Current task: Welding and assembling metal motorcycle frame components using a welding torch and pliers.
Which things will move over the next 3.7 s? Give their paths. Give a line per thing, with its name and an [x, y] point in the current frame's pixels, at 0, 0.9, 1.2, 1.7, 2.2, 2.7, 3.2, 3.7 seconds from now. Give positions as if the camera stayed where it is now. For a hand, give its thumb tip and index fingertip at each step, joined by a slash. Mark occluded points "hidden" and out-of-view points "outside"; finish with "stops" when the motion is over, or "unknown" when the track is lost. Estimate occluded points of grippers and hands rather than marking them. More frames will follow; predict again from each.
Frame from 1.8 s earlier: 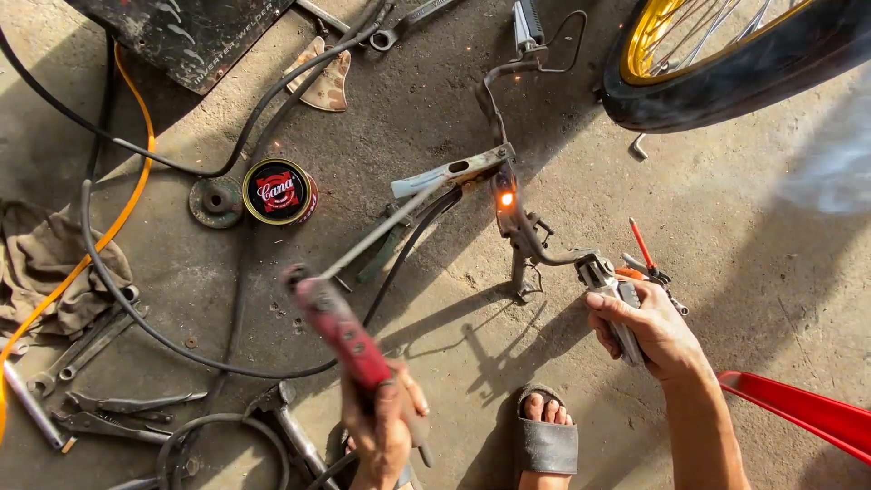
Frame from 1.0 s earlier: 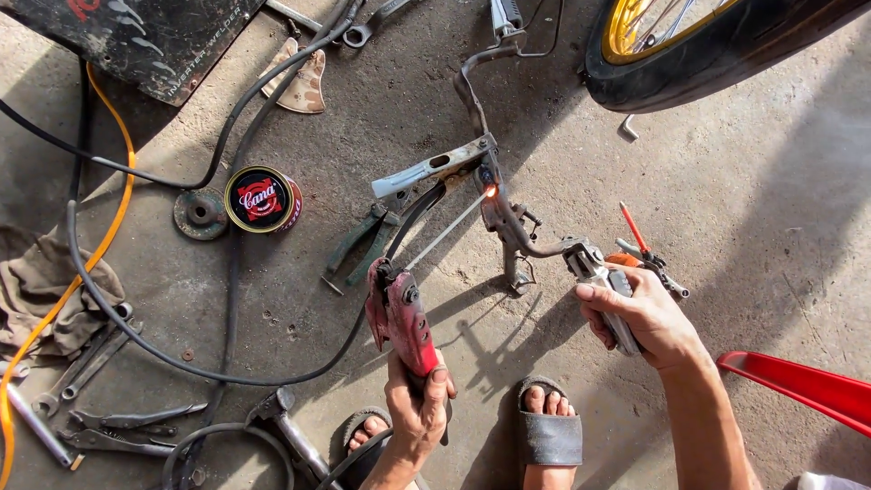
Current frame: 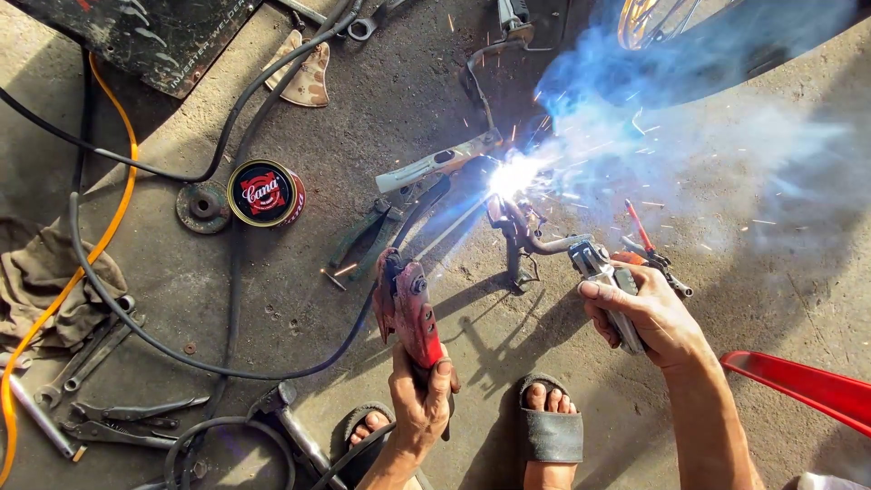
red welding electrode holder: [416, 325] [415, 324] [358, 346] [404, 332] [422, 333] [420, 325] stops
left hand: [445, 365]/[440, 351] [447, 357]/[437, 330] [406, 376]/[396, 370] [440, 372]/[429, 356] [452, 375]/[413, 345] [452, 367]/[417, 341] [451, 363]/[423, 354] [453, 361]/[424, 339]
right hand: [582, 286]/[606, 305] [584, 287]/[590, 282] [577, 285]/[610, 312] [567, 285]/[592, 309] [553, 287]/[581, 305] stops

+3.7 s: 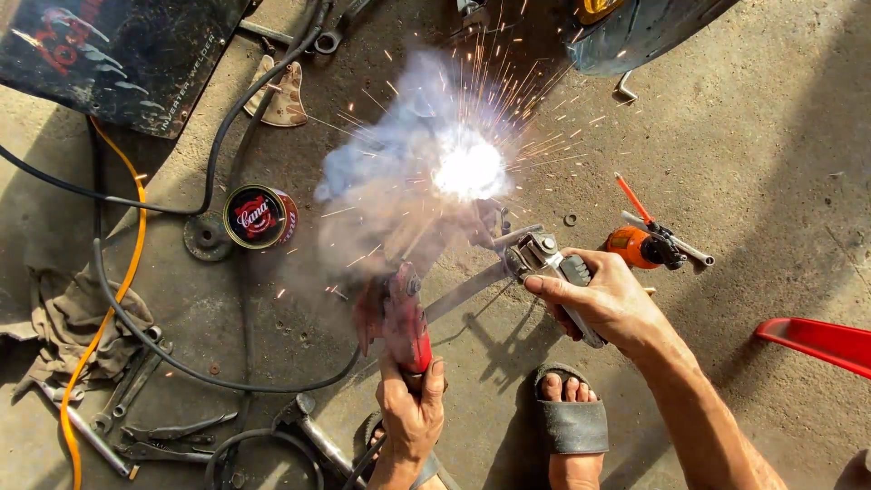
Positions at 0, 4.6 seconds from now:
red welding electrode holder: [406, 327] [207, 360]
motorcycle footrest bar with pegs: [465, 191] [511, 162]
left hand: [438, 365]/[411, 345] [197, 364]/[219, 372]
right hand: [526, 280]/[552, 294] [629, 263]/[620, 267]

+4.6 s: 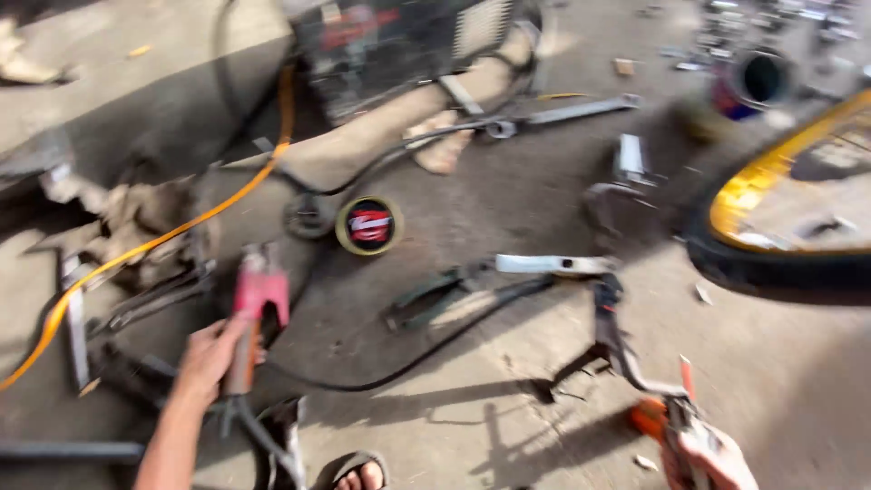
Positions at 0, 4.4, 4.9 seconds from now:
motorcycle footrest bar with pegs: [607, 302] [596, 282] [589, 306]
left hand: [244, 319]/[251, 336] outside unknown
right hand: [683, 445]/[664, 441] [677, 372]/[650, 383] [673, 427]/[637, 423]

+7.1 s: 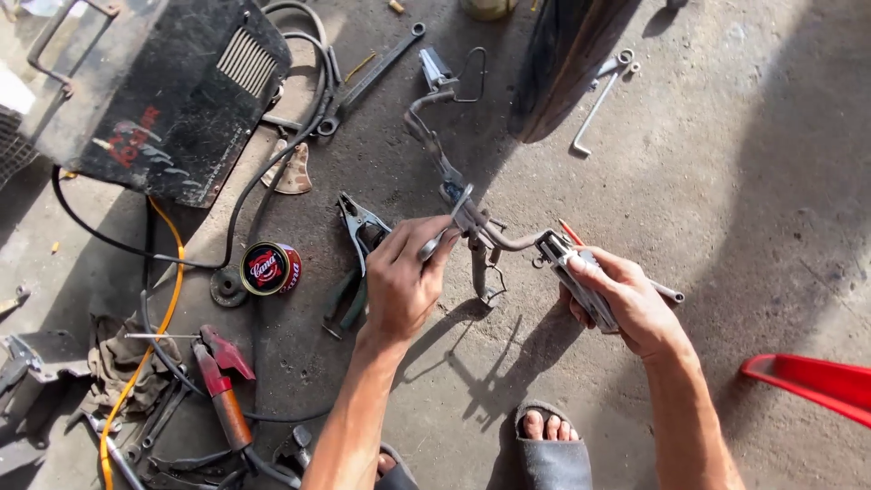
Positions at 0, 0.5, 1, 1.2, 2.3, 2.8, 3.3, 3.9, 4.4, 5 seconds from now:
motorcycle footrest bar with pegs: [459, 200] [452, 200] [450, 207] [449, 202] [429, 207] [431, 205] [432, 204] [434, 210] [433, 201] [433, 211]
small silver wrench: [445, 225] [443, 220] [436, 234] [440, 236] [415, 234] [415, 234] [416, 236] [414, 248] [409, 231] [413, 244]
left hand: [455, 235]/[453, 222] [453, 232]/[453, 219] [445, 244]/[441, 231] [447, 245]/[444, 230] [425, 242]/[422, 228] [424, 241]/[420, 230] [424, 245]/[421, 234] [426, 256]/[421, 239] [415, 241]/[414, 233] [420, 247]/[416, 233]
right hand: [570, 261]/[554, 259] [558, 266]/[547, 259] [554, 266]/[544, 260] [551, 265]/[541, 257] [512, 281]/[510, 268] [517, 281]/[514, 267] [519, 280]/[517, 266] [520, 277]/[518, 265] stops

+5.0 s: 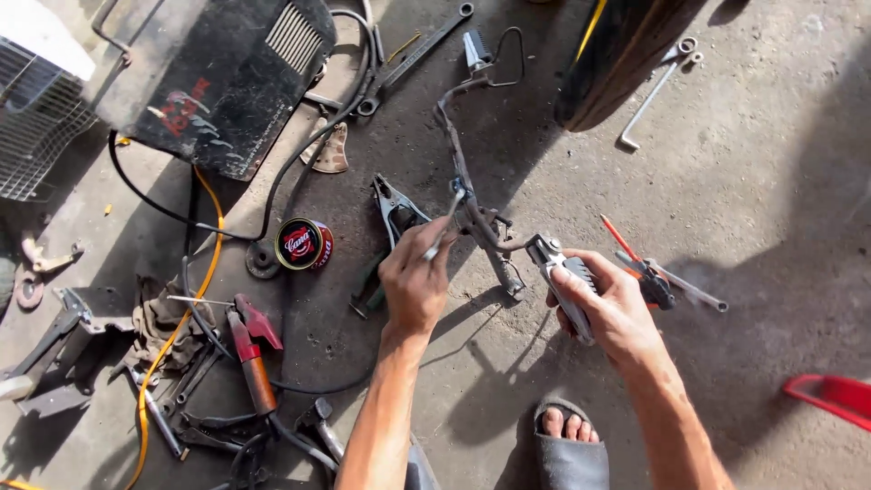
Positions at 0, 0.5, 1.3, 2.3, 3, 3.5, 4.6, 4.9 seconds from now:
small silver wrench: [444, 226] [448, 220] [443, 222] [436, 227] [427, 240] [421, 236] [436, 226] [428, 226]
left hand: [450, 230]/[447, 215] [455, 228]/[452, 218] [451, 227]/[449, 213] [439, 229]/[436, 220] [440, 233]/[439, 225] [437, 233]/[435, 229] [441, 222]/[438, 212] [440, 224]/[438, 215]
right hand: [555, 267]/[553, 254] [552, 270]/[551, 256] [548, 271]/[548, 257] [534, 274]/[535, 259] [533, 275]/[534, 260] stops

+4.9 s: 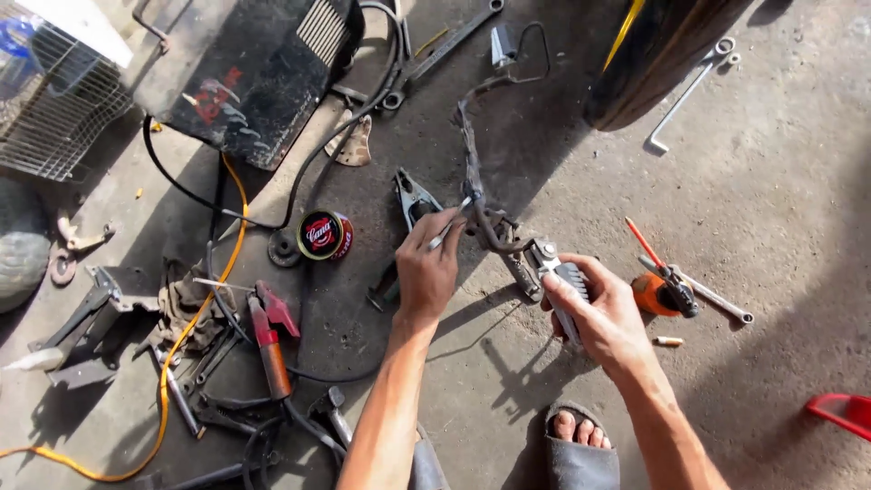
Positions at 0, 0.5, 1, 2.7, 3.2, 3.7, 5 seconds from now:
motorcycle footrest bar with pegs: [476, 195] [477, 191] [474, 191] hidden hidden [498, 202] [468, 198]
small silver wrench: [450, 223] [452, 219] [448, 216] [414, 281] [406, 282] [386, 208] [422, 218]
left hand: [462, 222]/[460, 212] [463, 216]/[461, 204] [459, 213]/[459, 200] [446, 288]/[451, 287] [458, 280]/[446, 268] [383, 224]/[389, 215] [432, 218]/[435, 203]

